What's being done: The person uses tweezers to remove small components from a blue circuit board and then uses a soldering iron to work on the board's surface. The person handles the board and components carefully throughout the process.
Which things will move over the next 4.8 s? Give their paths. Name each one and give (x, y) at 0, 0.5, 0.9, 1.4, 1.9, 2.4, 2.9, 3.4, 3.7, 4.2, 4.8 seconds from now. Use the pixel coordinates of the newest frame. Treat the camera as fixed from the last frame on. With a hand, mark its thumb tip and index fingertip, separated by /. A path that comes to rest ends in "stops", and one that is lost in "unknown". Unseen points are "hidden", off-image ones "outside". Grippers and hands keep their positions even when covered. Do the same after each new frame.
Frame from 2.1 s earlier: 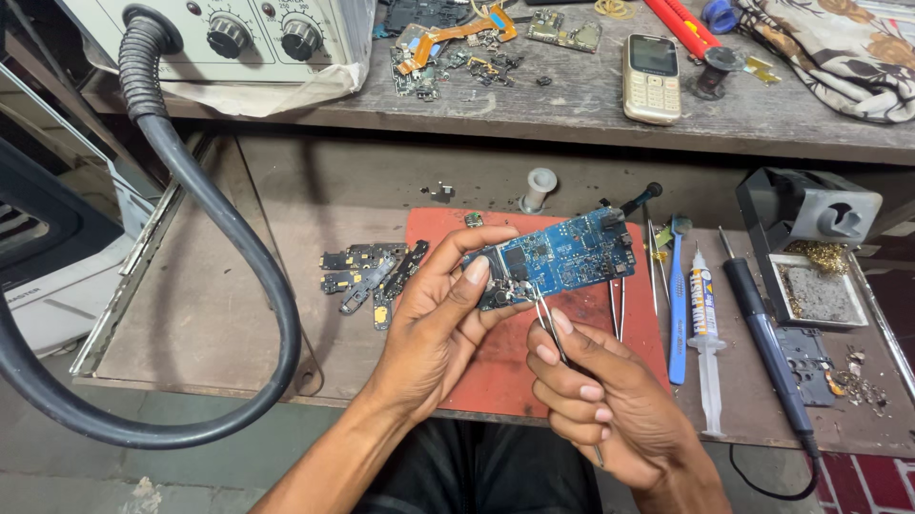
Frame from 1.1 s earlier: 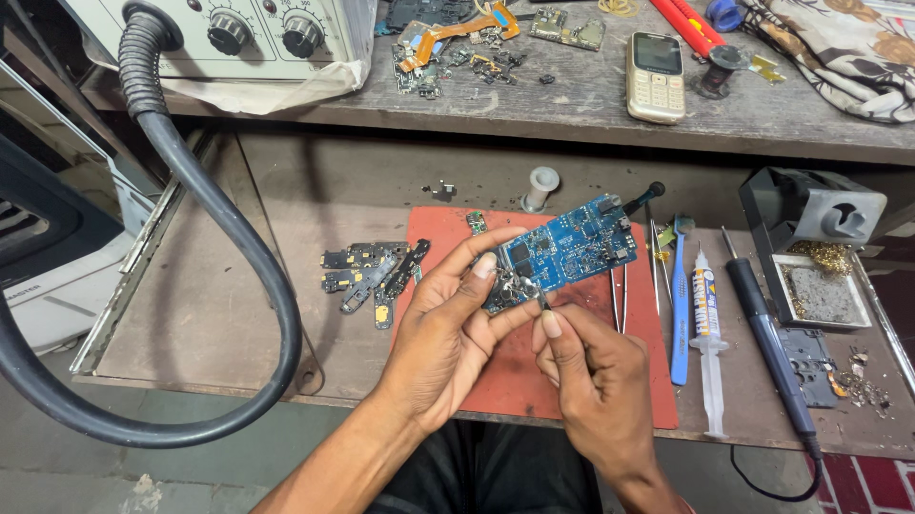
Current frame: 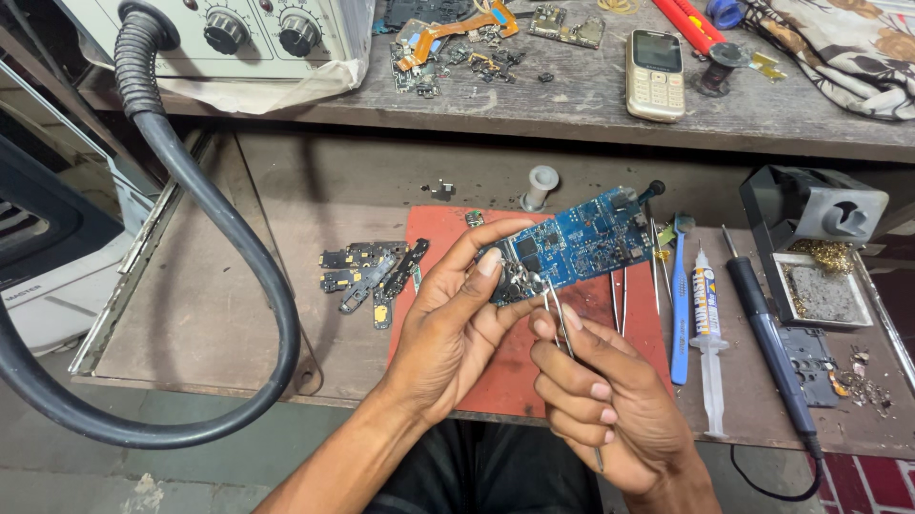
dark metal tweezers: (568, 347) (546, 309) (545, 298) (568, 347) (560, 332) (542, 300) (555, 344) (564, 343) (558, 330) (548, 295) (541, 294)
left hand: (490, 257)/(525, 223) (490, 262)/(522, 232) (490, 259)/(520, 233) (497, 260)/(532, 230) (501, 258)/(534, 228) (501, 266)/(526, 236) (502, 266)/(530, 229) (507, 264)/(538, 224) (509, 264)/(543, 233) (504, 260)/(529, 230) (494, 262)/(520, 235)
right hand: (578, 319)/(549, 337) (549, 318)/(536, 345) (547, 310)/(555, 306) (573, 316)/(559, 344) (569, 306)/(549, 342) (539, 310)/(546, 310) (558, 316)/(525, 335) (577, 319)/(548, 344) (570, 317)/(557, 350) (547, 306)/(537, 333) (541, 314)/(554, 318)

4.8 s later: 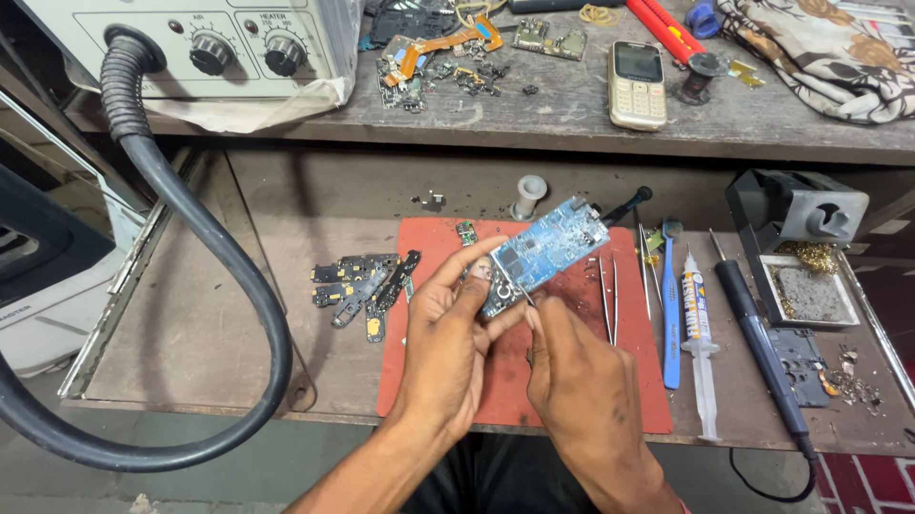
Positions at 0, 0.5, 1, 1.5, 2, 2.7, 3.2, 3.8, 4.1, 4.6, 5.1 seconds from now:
blue circuit board: (540, 254) (555, 255) (560, 262) (550, 263) (539, 273) (541, 261) (547, 260) (539, 262) (537, 254) (535, 249) (523, 260)
dark metal tweezers: (529, 300) (547, 354) (539, 330) (537, 309) (529, 310) (544, 354) (545, 349) (534, 336) (531, 324) (525, 295) (521, 300)
left hand: (481, 270)/(507, 242) (486, 266)/(516, 239) (494, 271)/(523, 245) (496, 275)/(519, 248) (497, 282)/(515, 258) (482, 264)/(504, 242) (492, 266)/(515, 239) (483, 266)/(509, 239) (487, 272)/(510, 238) stops
right hand: (529, 320)/(542, 324) (555, 325)/(529, 348) (551, 323)/(534, 353) (536, 326)/(538, 317) (537, 332)/(544, 324) (548, 320)/(519, 350) (549, 312)/(528, 338) (535, 312)/(520, 339) (536, 306)/(525, 333) (530, 305)/(532, 330) (537, 331)/(535, 310)

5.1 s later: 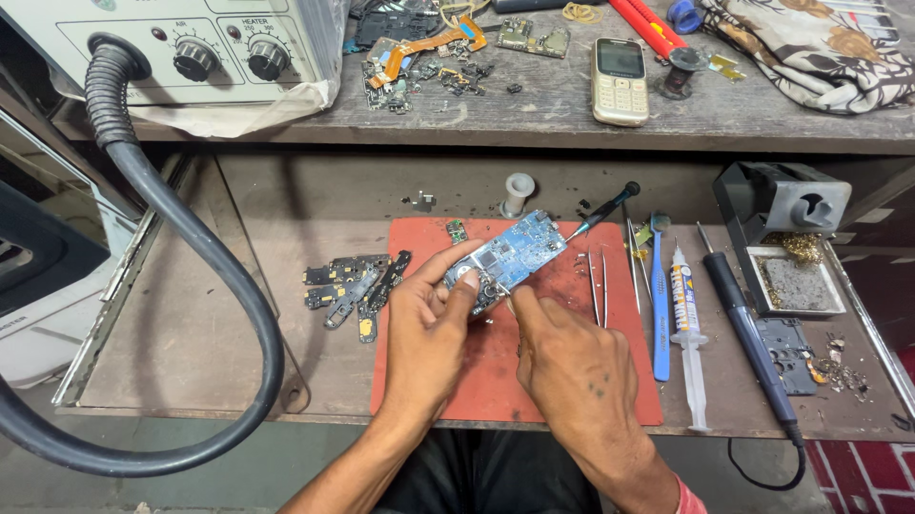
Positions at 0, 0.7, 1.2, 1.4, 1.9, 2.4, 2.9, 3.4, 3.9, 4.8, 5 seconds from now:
blue circuit board: (509, 257) (522, 254) (529, 249) (539, 259) (547, 260) (537, 256) (523, 275) (538, 280) (548, 283) (517, 274) (515, 272)
dark metal tweezers: (509, 297) (507, 299) (530, 351) (530, 347) (529, 329) (543, 357) (580, 344) (572, 330) (596, 320) (555, 300) (559, 312)
small crumpled metal shield: (490, 290) (490, 289) (489, 289) (496, 294) (504, 300) (498, 299) (499, 303) (512, 305) (531, 294) (497, 275) (492, 272)
left hand: (478, 275)/(488, 246) (473, 272)/(491, 235) (468, 275)/(486, 235) (477, 283)/(505, 243) (484, 293)/(509, 241) (484, 293)/(497, 244) (484, 291)/(499, 256) (502, 308)/(514, 266) (512, 324)/(522, 274) (468, 285)/(484, 251) (456, 276)/(480, 253)
right hand: (525, 327)/(523, 306) (517, 319)/(514, 313) (533, 315)/(505, 350) (533, 314)/(513, 350) (542, 320)/(539, 358) (560, 318)/(514, 350) (525, 332)/(540, 311) (522, 321)/(532, 315) (539, 316)/(541, 310) (566, 297)/(553, 307) (560, 328)/(563, 306)

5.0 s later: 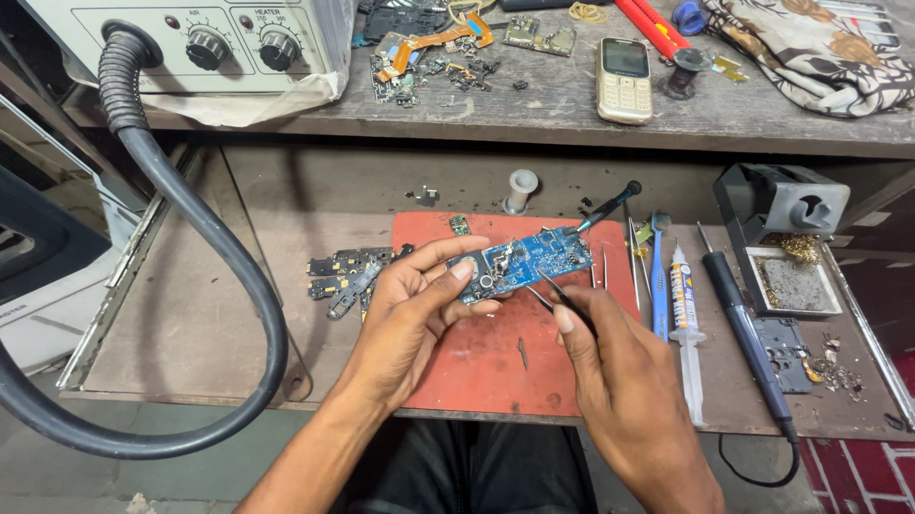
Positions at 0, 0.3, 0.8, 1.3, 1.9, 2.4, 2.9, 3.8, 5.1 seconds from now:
blue circuit board: (522, 264) (524, 263) (525, 238) (535, 234) (534, 234) (535, 237) (529, 238) (510, 243) (512, 244)
dark metal tweezers: (565, 304) (550, 305) (559, 358) (550, 351) (546, 348) (548, 348) (543, 342) (540, 354) (552, 351)
small crumpled metal shield: (499, 264) (500, 268) (509, 258) (518, 264) (517, 266) stops
left hand: (464, 267)/(487, 245) (469, 270)/(490, 244) (490, 276)/(490, 227) (501, 285)/(507, 234) (503, 289)/(514, 235) (499, 288)/(517, 234) (509, 294)/(520, 256) (524, 299)/(534, 292) (526, 301)/(535, 275)
right hand: (567, 320)/(569, 298) (554, 324)/(563, 302) (555, 327)/(528, 356) (558, 319)/(543, 348) (554, 322)/(540, 352) (554, 324)/(543, 351) (553, 320)/(531, 339) (545, 312)/(512, 344) (555, 312)/(526, 343)

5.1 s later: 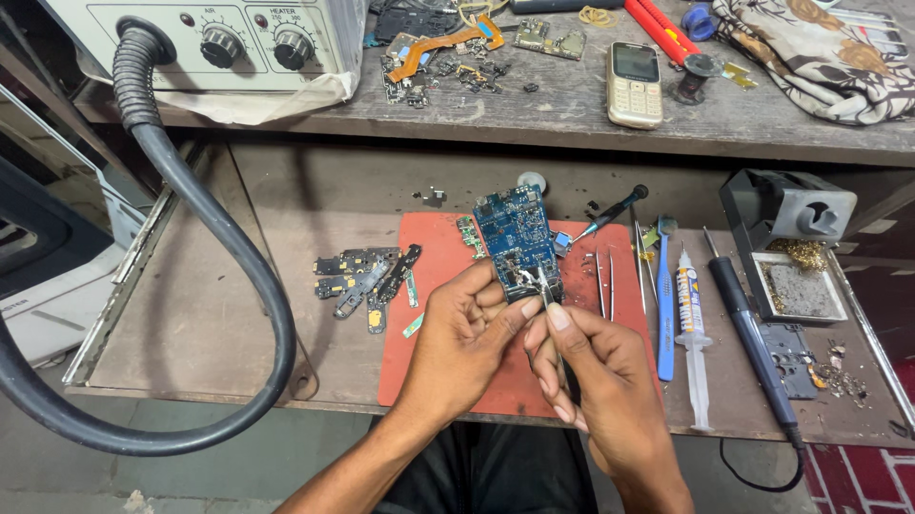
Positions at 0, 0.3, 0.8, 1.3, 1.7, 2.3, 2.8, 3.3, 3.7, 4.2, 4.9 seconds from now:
blue circuit board: (519, 247) (517, 241) (525, 239) (521, 238) (502, 236) (502, 238) (505, 243) (510, 237) (515, 237) (500, 246) (494, 244)
dark metal tweezers: (558, 354) (562, 348) (558, 326) (553, 292) (537, 284) (535, 282) (540, 291) (553, 343) (545, 323) (532, 312) (530, 305)
left hand: (532, 304)/(541, 278) (534, 299)/(541, 272) (542, 299)/(552, 277) (531, 303)/(540, 299) (522, 295)/(527, 298) (523, 295)/(526, 291) (521, 297)/(521, 252) (517, 287)/(522, 246) (512, 282)/(527, 267) (515, 263)/(519, 280) (518, 253)/(517, 271)
right hand: (561, 315)/(531, 346) (577, 308)/(537, 336) (576, 310)/(537, 333) (553, 310)/(546, 316) (538, 306)/(552, 320) (536, 307)/(554, 319) (539, 317)/(527, 318) (567, 312)/(521, 322) (561, 316)/(536, 332) (534, 322)/(510, 350) (527, 315)/(536, 324)

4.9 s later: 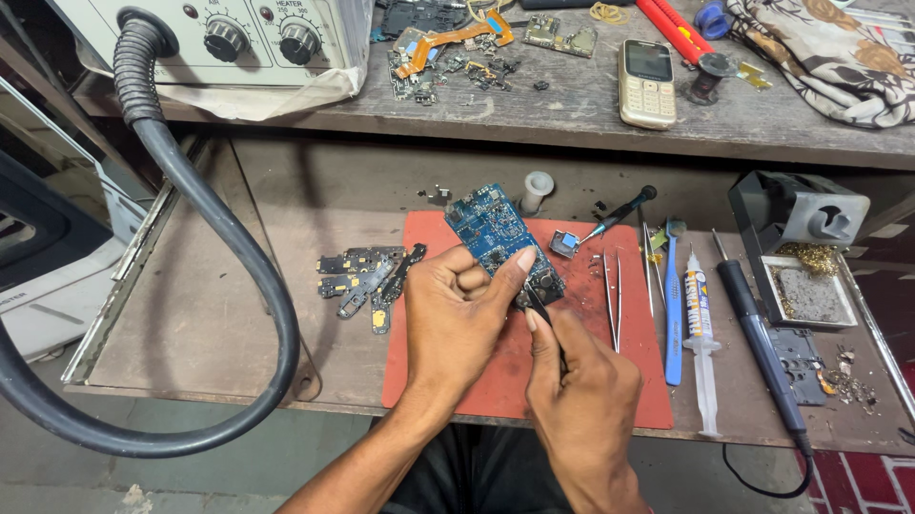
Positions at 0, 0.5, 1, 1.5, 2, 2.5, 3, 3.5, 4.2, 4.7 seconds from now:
blue circuit board: (503, 244) (497, 239) (497, 237) (497, 235) (496, 232) (502, 237) (495, 236) (490, 237) (474, 254) (485, 273)
dark metal tweezers: (539, 307) (533, 301) (552, 340) (528, 305) (529, 295) (538, 336) (521, 306) (506, 306) (554, 301) (558, 292)
small crumpled metal shield: (526, 283) (523, 276) (522, 277) (517, 276) (518, 272) (520, 278) (513, 279) (499, 281) (542, 267) (552, 263)
left hand: (528, 254)/(526, 273) (519, 251)/(522, 261) (518, 250)/(526, 255) (519, 248)/(527, 250) (520, 244)/(525, 249) (520, 250)/(529, 254) (515, 250)/(524, 243) (503, 247)/(512, 245) (466, 250)/(481, 240) (483, 274)/(482, 241)
right hand: (536, 317)/(544, 327) (530, 317)/(544, 314) (563, 315)/(508, 346) (546, 318)/(531, 353) (535, 318)/(531, 338) (550, 314)/(518, 341) (537, 309)/(534, 350) (518, 317)/(507, 361) (550, 320)/(526, 335) (563, 295)/(536, 318)

